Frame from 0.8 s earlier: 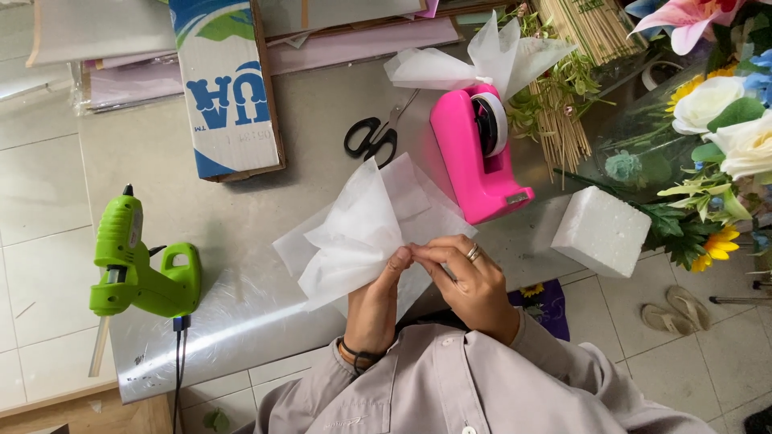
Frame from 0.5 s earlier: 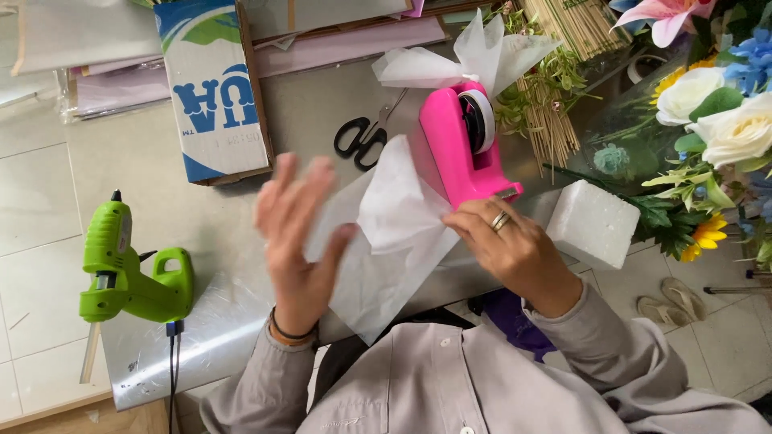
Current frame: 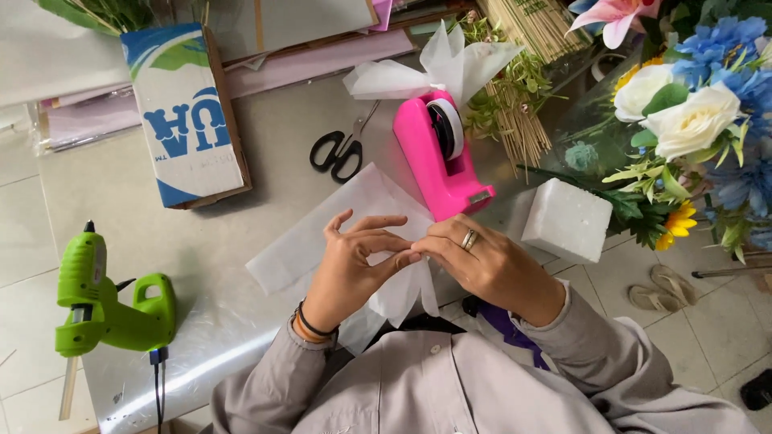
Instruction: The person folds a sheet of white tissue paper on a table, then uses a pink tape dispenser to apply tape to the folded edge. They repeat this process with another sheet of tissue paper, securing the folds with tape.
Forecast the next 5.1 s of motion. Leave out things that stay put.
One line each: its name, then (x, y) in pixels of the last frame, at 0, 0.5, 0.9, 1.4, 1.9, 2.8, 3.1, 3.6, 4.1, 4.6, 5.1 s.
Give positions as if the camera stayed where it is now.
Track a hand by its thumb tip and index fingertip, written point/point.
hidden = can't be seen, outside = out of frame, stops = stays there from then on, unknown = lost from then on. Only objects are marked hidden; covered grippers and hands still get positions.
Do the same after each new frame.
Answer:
pleated white tissue paper: (401, 287) (398, 284) (419, 251) (401, 289) (399, 288) (406, 286) (409, 289) (396, 282) (404, 286) (385, 326) (406, 290)
left hand: (423, 257)/(418, 253) (406, 244)/(405, 242) (384, 223)/(370, 173) (425, 258)/(422, 257) (418, 248)/(415, 254) (414, 242)/(414, 241) (423, 246)/(422, 247) (425, 250)/(423, 254) (420, 246)/(418, 250) (431, 276)/(428, 282) (435, 243)/(432, 247)
right hand: (424, 244)/(426, 245) (434, 225)/(441, 219) (442, 216)/(450, 208) (427, 248)/(431, 246) (473, 167)/(477, 177) (443, 242)/(442, 254) (431, 241)/(430, 248) (434, 239)/(431, 249) (430, 247)/(426, 243) (438, 274)/(431, 250) (441, 240)/(441, 236)

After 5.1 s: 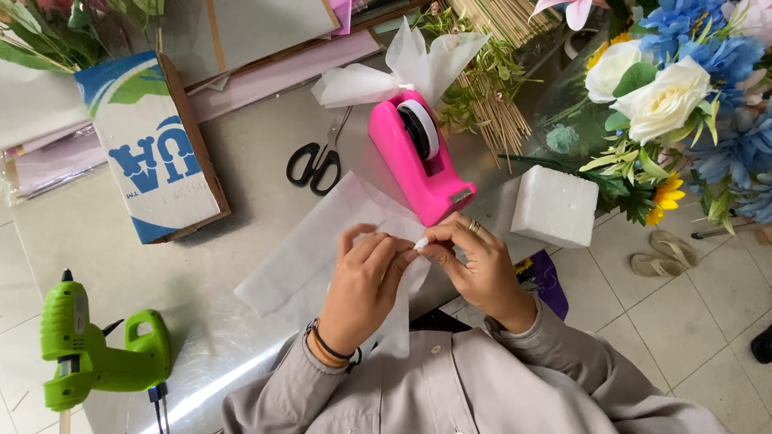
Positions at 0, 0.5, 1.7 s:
pleated white tissue paper: (392, 301) (386, 324) (411, 294)
left hand: (416, 250)/(414, 254) (417, 268)/(417, 283) (420, 266)/(413, 263)
right hand: (422, 246)/(422, 241) (416, 267)/(415, 267) (420, 257)/(430, 258)

